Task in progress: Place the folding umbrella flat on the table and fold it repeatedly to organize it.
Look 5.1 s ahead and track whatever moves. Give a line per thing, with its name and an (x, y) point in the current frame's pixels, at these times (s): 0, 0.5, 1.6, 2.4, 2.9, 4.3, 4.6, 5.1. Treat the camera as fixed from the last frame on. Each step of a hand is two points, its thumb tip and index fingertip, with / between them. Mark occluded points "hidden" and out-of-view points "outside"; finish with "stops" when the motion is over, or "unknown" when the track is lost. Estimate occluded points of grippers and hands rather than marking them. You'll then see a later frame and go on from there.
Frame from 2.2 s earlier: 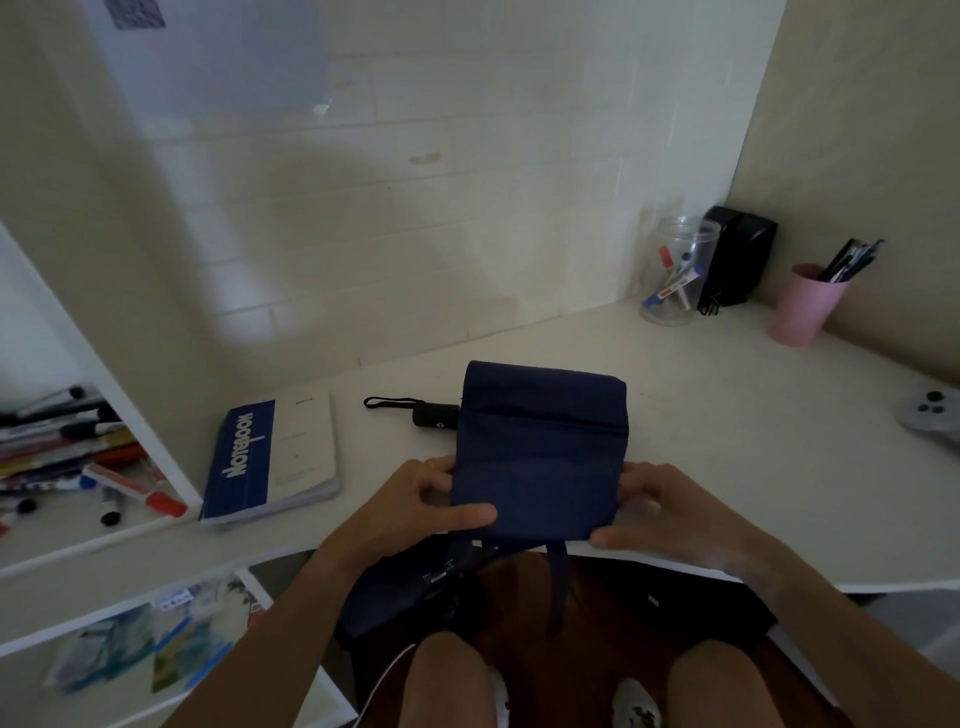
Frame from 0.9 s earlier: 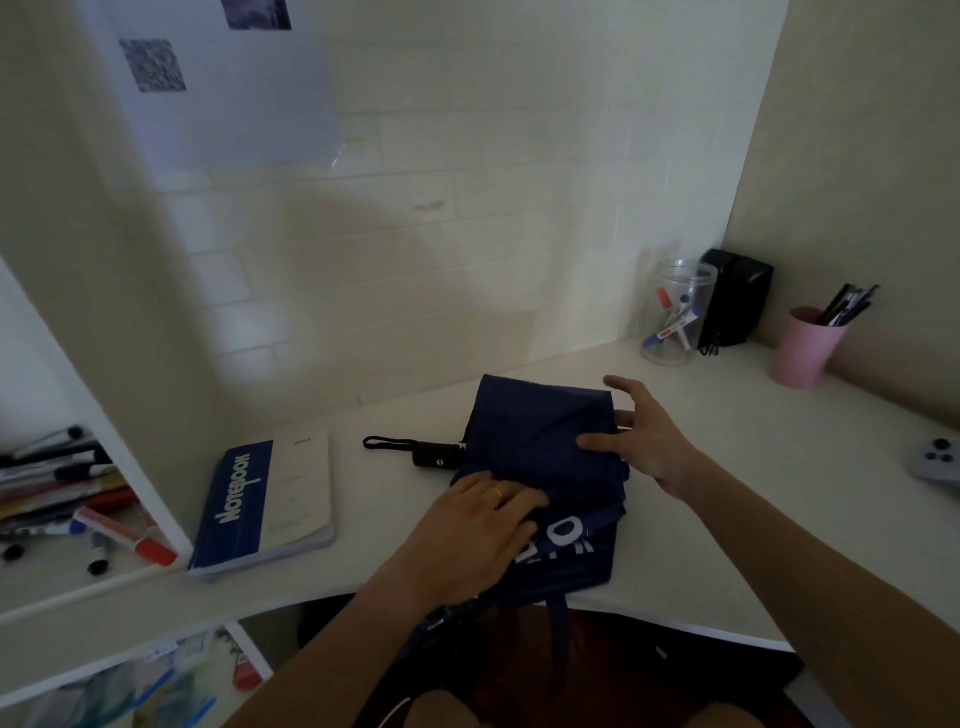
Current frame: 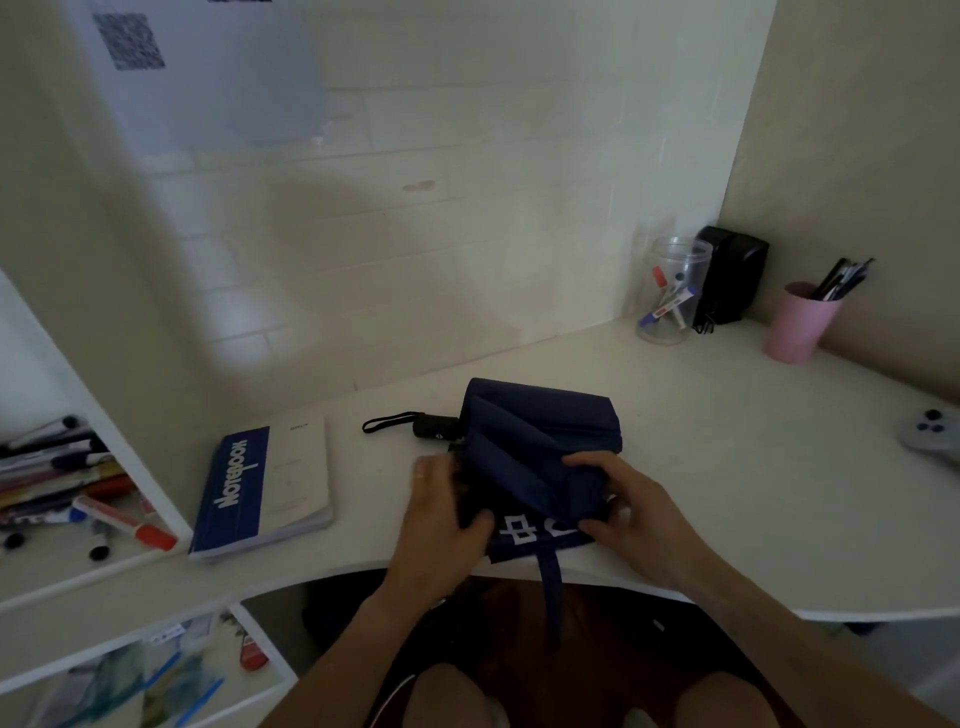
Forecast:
left hand: (486, 504)/(473, 457) (459, 490)/(463, 452) (472, 509)/(481, 473) (515, 531)/(502, 463) (515, 530)/(494, 462) (523, 528)/(526, 495) (450, 477)/(458, 473) (488, 519)/(472, 458)
right hand: (585, 525)/(569, 466) (583, 499)/(584, 449) (592, 535)/(572, 485) (619, 510)/(590, 444) (519, 486)/(502, 459) (593, 479)/(600, 454) (587, 543)/(567, 512) (589, 551)/(564, 553)

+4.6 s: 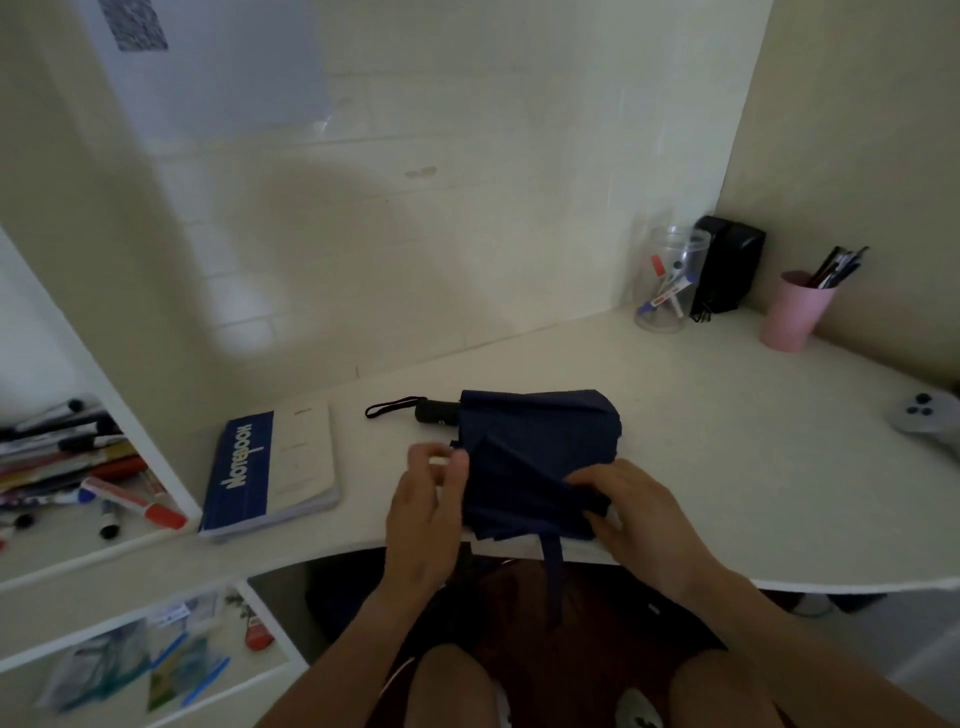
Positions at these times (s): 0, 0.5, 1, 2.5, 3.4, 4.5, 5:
left hand: (457, 454)/(463, 452) (491, 499)/(475, 441) (480, 464)/(474, 442) (504, 507)/(512, 455) (508, 400)/(488, 417) (489, 434)/(496, 438) (490, 452)/(504, 449)
right hand: (587, 521)/(568, 490) (590, 528)/(565, 530) (555, 497)/(546, 455) (579, 380)/(593, 361) (583, 494)/(616, 447) (590, 470)/(603, 442) (607, 424)/(608, 432)

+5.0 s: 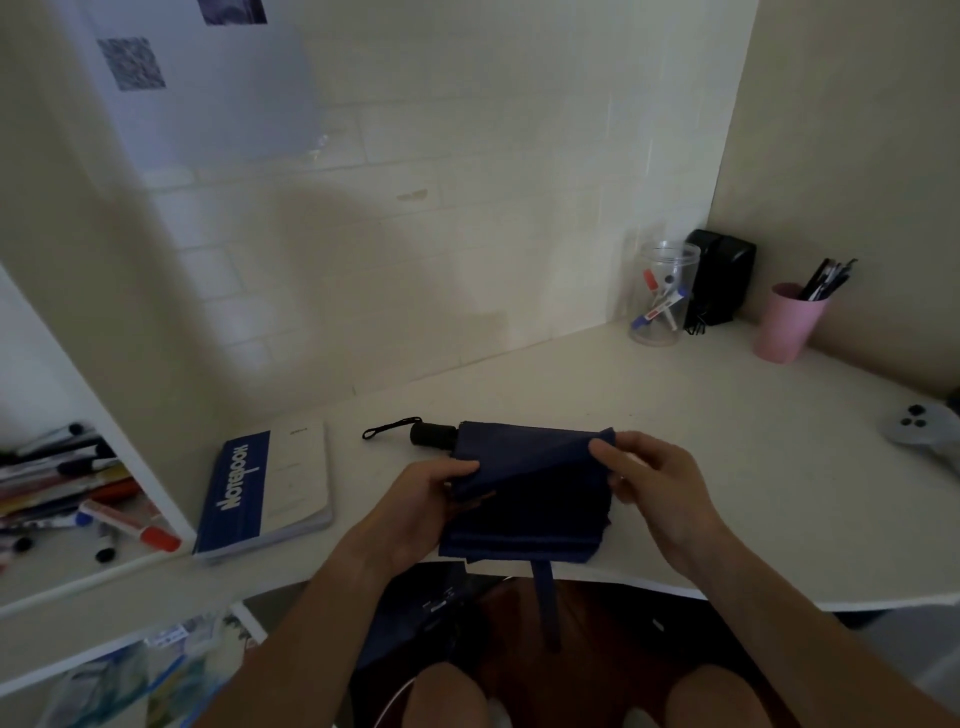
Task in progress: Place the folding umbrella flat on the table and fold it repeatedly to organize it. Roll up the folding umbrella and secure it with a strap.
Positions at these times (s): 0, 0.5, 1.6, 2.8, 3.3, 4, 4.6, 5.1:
navy blue folding umbrella: (528, 480) (526, 487) (513, 471) (535, 465) (532, 474) (534, 461) (536, 476) (539, 475)
left hand: (480, 470)/(496, 466) (490, 465)/(500, 476) (467, 485)/(453, 506) (530, 522)/(531, 472) (525, 531)/(541, 491) (531, 518)/(548, 479) (523, 483)/(532, 450) (503, 468)/(506, 444)
right hand: (595, 442)/(598, 450) (578, 477)/(564, 484) (553, 506)/(592, 535) (547, 505)/(542, 483) (561, 465)/(564, 448) (563, 453)/(552, 435) (584, 474)/(560, 441) (581, 472)/(564, 442)

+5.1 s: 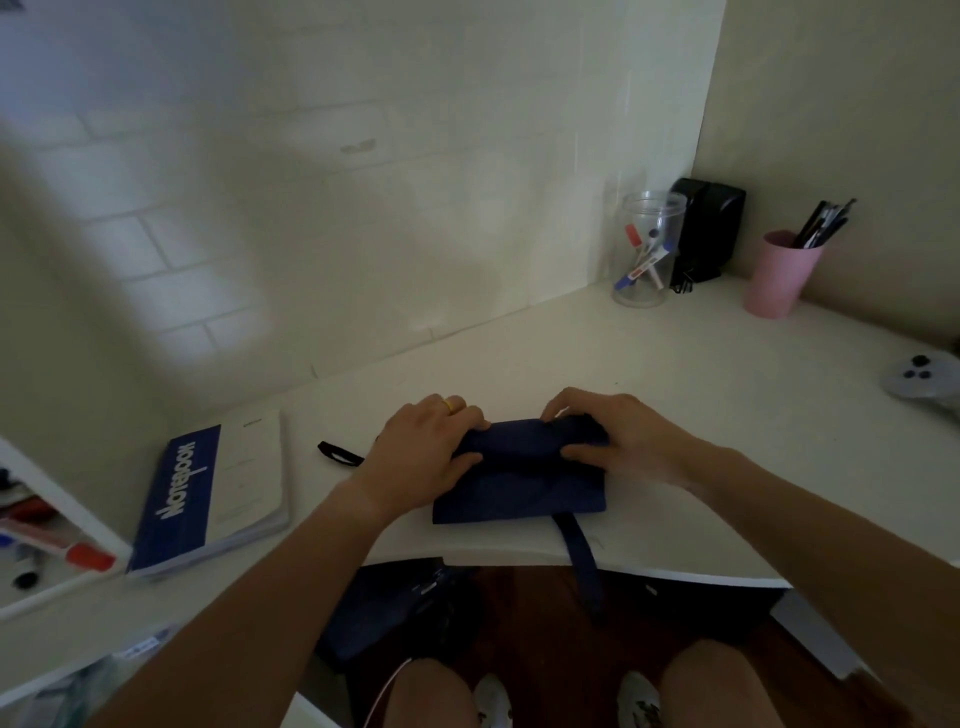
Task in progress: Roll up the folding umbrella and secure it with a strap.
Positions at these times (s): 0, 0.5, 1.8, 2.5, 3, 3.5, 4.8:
navy blue folding umbrella: (518, 458) (528, 455) (584, 479) (587, 498) (593, 502) (576, 408) (580, 428)
left hand: (477, 452)/(479, 425) (514, 453)/(509, 419) (571, 503)/(568, 470) (578, 515)/(573, 487) (603, 536)/(588, 472) (609, 395)/(584, 404) (631, 338)/(612, 377)
right hand: (563, 451)/(543, 419) (583, 461)/(572, 432) (625, 593)/(597, 572) (614, 465)/(613, 463) (623, 481)/(609, 477) (625, 469)/(651, 407) (672, 524)/(647, 546)

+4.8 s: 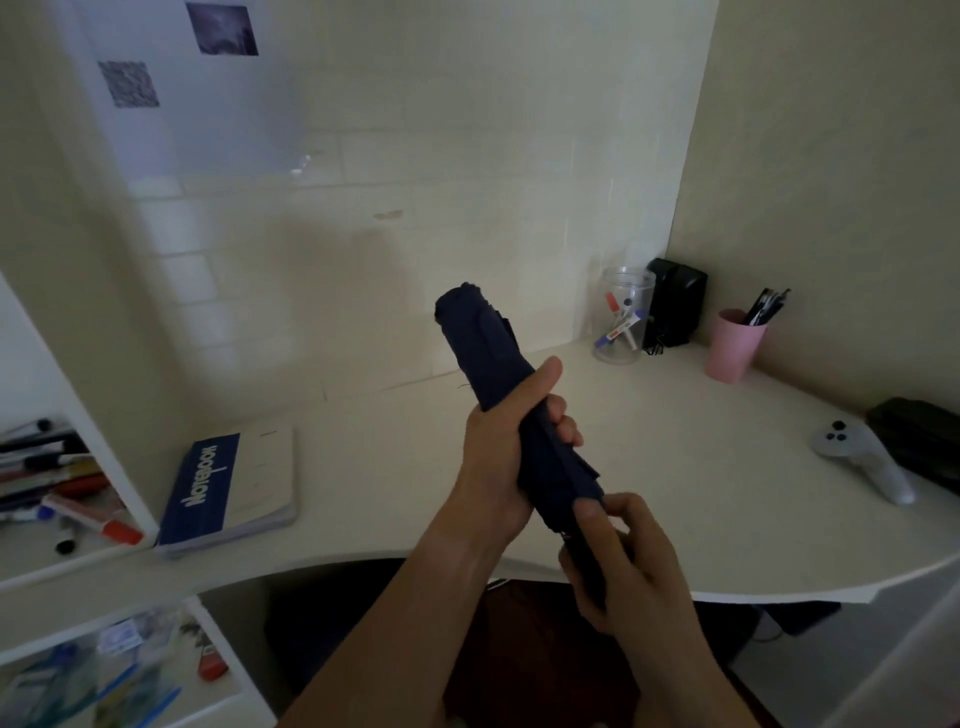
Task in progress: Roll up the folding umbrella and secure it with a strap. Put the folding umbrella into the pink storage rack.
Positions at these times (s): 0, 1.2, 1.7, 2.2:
navy blue folding umbrella: (533, 435) outside outside outside
left hand: (572, 375)/(558, 401) outside/(898, 631) outside outside
right hand: (587, 501)/(575, 525) outside outside outside

